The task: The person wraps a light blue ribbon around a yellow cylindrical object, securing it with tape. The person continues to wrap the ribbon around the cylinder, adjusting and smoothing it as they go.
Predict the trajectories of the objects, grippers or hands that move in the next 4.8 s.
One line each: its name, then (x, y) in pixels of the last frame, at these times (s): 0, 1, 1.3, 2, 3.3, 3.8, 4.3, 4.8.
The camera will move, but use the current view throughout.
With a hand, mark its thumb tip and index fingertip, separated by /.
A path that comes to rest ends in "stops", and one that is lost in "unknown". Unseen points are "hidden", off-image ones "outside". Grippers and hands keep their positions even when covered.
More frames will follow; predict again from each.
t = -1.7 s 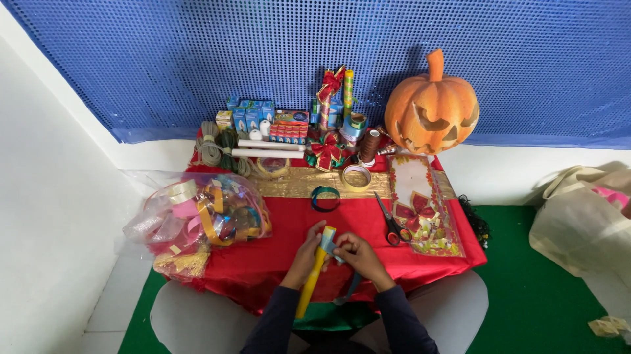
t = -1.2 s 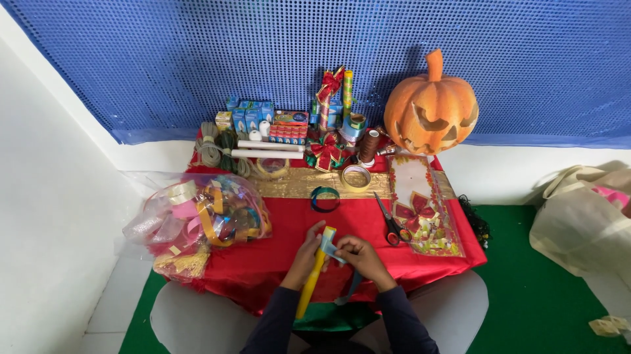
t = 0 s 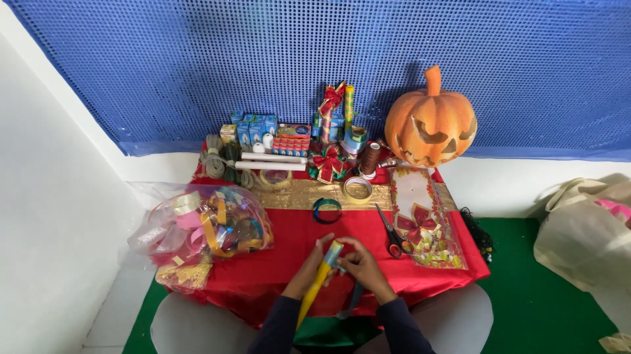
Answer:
yellow cylindrical stick: (317, 282) (320, 286) (322, 287) (318, 276) (319, 270) stops
left hand: (318, 242)/(335, 235) (339, 267)/(331, 237) (340, 273)/(327, 241) (326, 274)/(319, 264) (326, 265)/(322, 241) (326, 264)/(323, 241) (326, 263)/(323, 240) (321, 261)/(320, 239)
right hand: (337, 260)/(336, 240) (339, 260)/(339, 247) (340, 261)/(341, 250) (340, 254)/(339, 239) (341, 254)/(340, 253) (342, 253)/(341, 252) (340, 256)/(339, 255) (341, 252)/(338, 250)

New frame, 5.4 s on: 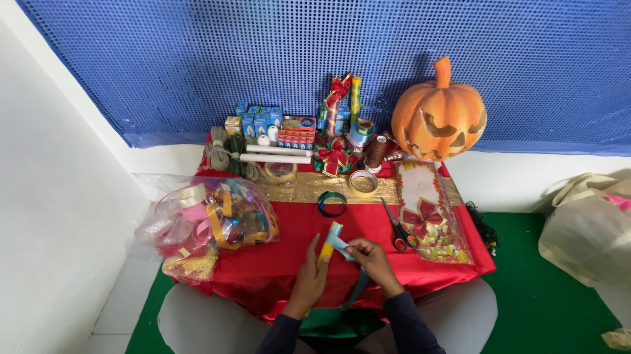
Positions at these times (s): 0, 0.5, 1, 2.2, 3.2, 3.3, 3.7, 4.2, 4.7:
light blue ribbon: (359, 267) (357, 268) (358, 270) (357, 272) (361, 276) (360, 278) (345, 273) stops
left hand: (325, 257)/(318, 235) (335, 263)/(327, 248) (334, 258)/(331, 255) (340, 244)/(339, 259) (335, 243)/(335, 260) stops
right hand: (347, 248)/(345, 248) (344, 249)/(342, 251) (345, 250)/(343, 252) (346, 248)/(348, 256) (375, 292)/(378, 301) (373, 287)/(376, 293) (358, 266)/(355, 263) (350, 238)/(347, 237) (341, 246)/(342, 253)

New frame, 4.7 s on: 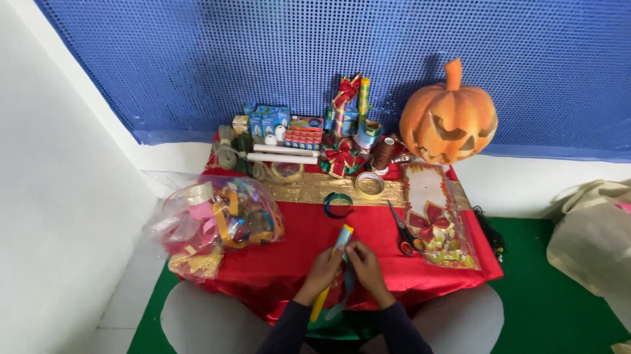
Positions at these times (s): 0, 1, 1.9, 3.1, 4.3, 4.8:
light blue ribbon: (348, 271) (354, 271) (357, 274) (361, 270) stops
left hand: (341, 246)/(342, 261) (329, 241)/(342, 264) (332, 244)/(343, 270) (345, 262)/(347, 253) (336, 255)/(338, 241) (337, 256)/(339, 242)

